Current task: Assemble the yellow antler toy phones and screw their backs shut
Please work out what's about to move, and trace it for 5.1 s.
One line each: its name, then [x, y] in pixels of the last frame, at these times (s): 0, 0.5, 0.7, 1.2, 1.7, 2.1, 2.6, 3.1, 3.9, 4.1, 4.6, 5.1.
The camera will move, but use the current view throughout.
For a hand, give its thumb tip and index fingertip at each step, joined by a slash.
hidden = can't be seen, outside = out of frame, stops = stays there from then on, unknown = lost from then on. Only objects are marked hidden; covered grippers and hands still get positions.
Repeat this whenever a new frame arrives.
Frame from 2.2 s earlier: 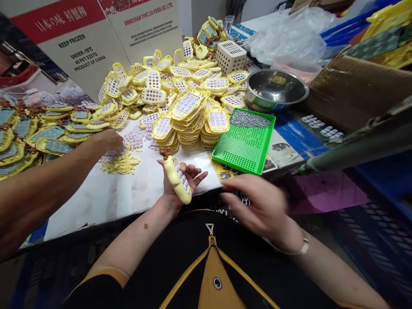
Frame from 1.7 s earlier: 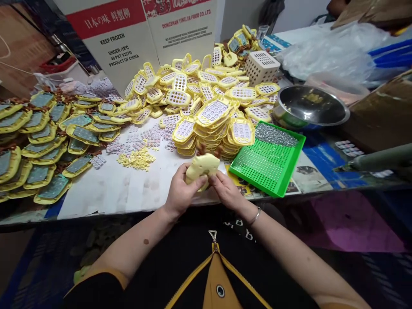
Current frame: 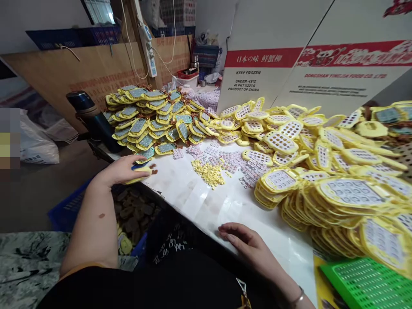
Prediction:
yellow phone back shell with antlers: [165, 149] [166, 150] [169, 150] [193, 168] [249, 210] [239, 220] [244, 220] [241, 215] [238, 199] [239, 211] [241, 231] [250, 241]
yellow phone front shell with lilac keypad: [354, 192] [354, 192] [354, 192] [354, 192] [354, 192] [354, 192] [354, 192] [354, 192] [321, 200] [272, 213] [275, 243] [290, 259]
left hand: [151, 172]/[149, 162] [174, 153]/[172, 145] [177, 156]/[172, 145] [197, 177]/[191, 152] [248, 224]/[248, 189] [250, 217]/[250, 215] [255, 222]/[254, 208] [247, 212]/[255, 212] [239, 197]/[256, 193] [237, 207]/[253, 216] [238, 223]/[257, 241] [250, 233]/[270, 252]
right hand: [226, 233]/[220, 230] [230, 226]/[224, 225] [231, 224]/[226, 224] [229, 216]/[225, 212] [269, 218]/[257, 211] [265, 218]/[263, 208] [255, 219]/[255, 206] [331, 215]/[329, 205] [326, 238]/[315, 225] [282, 249]/[271, 242] [321, 269]/[271, 220] outside/[256, 236]

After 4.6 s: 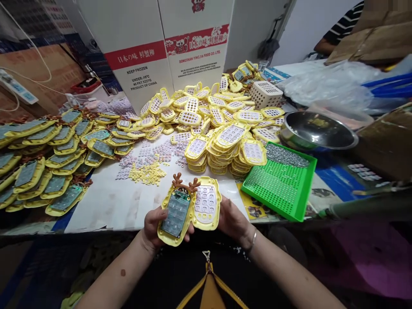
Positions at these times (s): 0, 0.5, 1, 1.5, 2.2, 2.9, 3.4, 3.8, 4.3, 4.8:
yellow phone back shell with antlers: [176, 215] [184, 218] [190, 219] [191, 213] [193, 207] [184, 192] [198, 190] [198, 213] [200, 199] [201, 201]
yellow phone front shell with lilac keypad: [206, 203] [215, 208] [219, 202] [216, 197] [215, 197] [203, 194] [204, 193] [205, 214] [204, 196] [205, 197]
left hand: [167, 212]/[189, 214] [175, 213]/[199, 215] [185, 218]/[202, 222] [183, 208]/[208, 205] [189, 207]/[208, 206] [187, 182]/[190, 177] [206, 191]/[197, 175] [199, 196]/[202, 186] [203, 197]/[200, 188] [202, 207]/[201, 195]
right hand: [225, 202]/[198, 188] [234, 227]/[192, 208] [231, 219]/[202, 200] [228, 213]/[202, 197] [225, 212]/[204, 197] [204, 210]/[194, 192] [192, 215]/[190, 189] [209, 228]/[190, 218] [200, 209]/[199, 206] [207, 211]/[198, 202]

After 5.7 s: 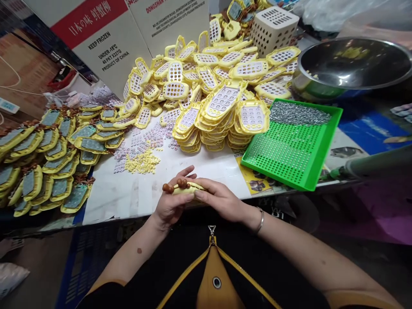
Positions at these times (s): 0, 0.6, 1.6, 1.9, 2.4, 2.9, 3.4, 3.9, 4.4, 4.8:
yellow phone back shell with antlers: [188, 189] [190, 181] [186, 168] [188, 168] [188, 165] [196, 171] [204, 166] [198, 174] [203, 175] [199, 181]
yellow phone front shell with lilac keypad: [192, 185] [193, 176] [189, 165] [190, 166] [189, 169] [197, 168] [204, 169] [197, 171] [202, 172] [199, 179]
left hand: [193, 196]/[192, 177] [197, 186]/[196, 168] [194, 171]/[194, 161] [191, 168]/[192, 155] [185, 164]/[186, 158] [195, 167]/[198, 161] [198, 163]/[198, 152] [199, 178]/[201, 172] [201, 182]/[204, 176] [197, 188]/[201, 178]
right hand: [194, 193]/[181, 185] [197, 180]/[190, 175] [194, 165]/[190, 157] [195, 171]/[186, 163] [197, 175]/[193, 171] [203, 180]/[200, 168] [208, 173]/[205, 165] [209, 173]/[211, 155] [201, 174]/[207, 171] [202, 182]/[201, 176]

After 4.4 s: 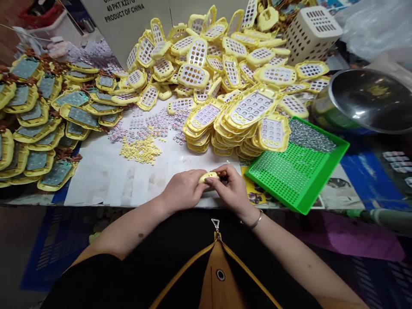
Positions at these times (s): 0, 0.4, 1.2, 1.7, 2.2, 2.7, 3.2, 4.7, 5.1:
yellow phone back shell with antlers: [208, 178] [204, 184] [206, 198] [209, 185] [191, 182] [229, 190] [233, 185] stops
yellow phone front shell with lilac keypad: [208, 175] [204, 182] [206, 195] [209, 183] [194, 181] hidden hidden hidden hidden
grey electric screwdriver: [386, 221] [386, 221] [386, 221] [386, 221] [386, 221] [386, 221] hidden [410, 197] [384, 185]
left hand: [205, 184]/[208, 178] [201, 191]/[205, 180] [199, 202]/[204, 189] [205, 194]/[203, 183] [185, 176]/[199, 174] [233, 182]/[242, 184] [245, 178]/[240, 170] [246, 185]/[242, 172] [248, 186]/[244, 173]
right hand: [207, 177]/[213, 175] [209, 187]/[208, 180] [215, 200]/[216, 194] [216, 191]/[216, 175] [186, 207]/[191, 211] unknown

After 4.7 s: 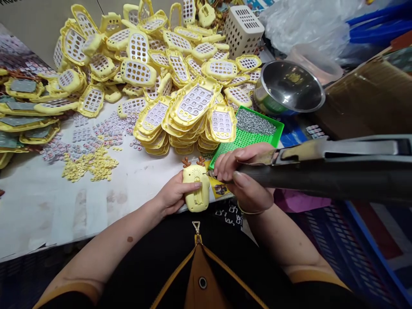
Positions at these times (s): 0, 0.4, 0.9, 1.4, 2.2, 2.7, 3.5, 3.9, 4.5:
yellow phone back shell with antlers: [196, 188] [196, 188] [196, 189] [197, 186] [193, 200] [192, 201] [197, 186] [199, 180] [199, 180]
grey electric screwdriver: [315, 172] [300, 163] [345, 161] [320, 155] [311, 192] [289, 178] [372, 186] [362, 184] [340, 179]
left hand: [205, 184]/[203, 171] [207, 186]/[205, 171] [205, 183]/[202, 170] [206, 182]/[204, 169] [206, 193]/[203, 185] [204, 196]/[204, 188] [203, 184]/[198, 169] [207, 180]/[199, 167] [206, 180]/[197, 166]
right hand: [233, 178]/[241, 161] [210, 180]/[218, 168] [262, 170]/[270, 153] [242, 164]/[247, 150] [239, 211]/[242, 192] [193, 204]/[201, 188] [294, 186]/[303, 168] [269, 179]/[280, 162] [256, 176]/[265, 162]

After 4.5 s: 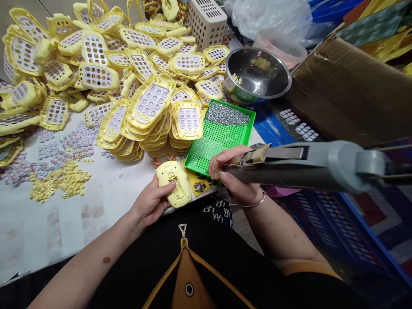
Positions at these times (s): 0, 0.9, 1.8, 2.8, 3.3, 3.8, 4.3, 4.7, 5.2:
yellow phone back shell with antlers: [174, 184] [173, 184] [173, 183] [174, 186] [173, 185] [173, 186] [136, 229] [142, 213] [156, 209]
yellow phone front shell with lilac keypad: hidden hidden hidden hidden hidden hidden [139, 232] [143, 217] [157, 207]
grey electric screwdriver: [296, 167] [289, 224] [306, 167] [279, 252] [264, 248] [259, 217] [355, 277] stops
left hand: [179, 183]/[173, 169] [178, 182]/[171, 169] [177, 180]/[171, 167] [177, 182]/[169, 171] [177, 183]/[170, 171] [178, 184]/[171, 172] [107, 227]/[142, 203] [123, 234]/[139, 196] [123, 209]/[141, 185]
right hand: [215, 176]/[219, 161] [197, 229]/[204, 219] [224, 175]/[228, 158] [204, 261]/[196, 256] [175, 243]/[175, 246] [182, 242]/[181, 232] [177, 271]/[175, 229] [145, 234]/[145, 215] [161, 195]/[152, 219]

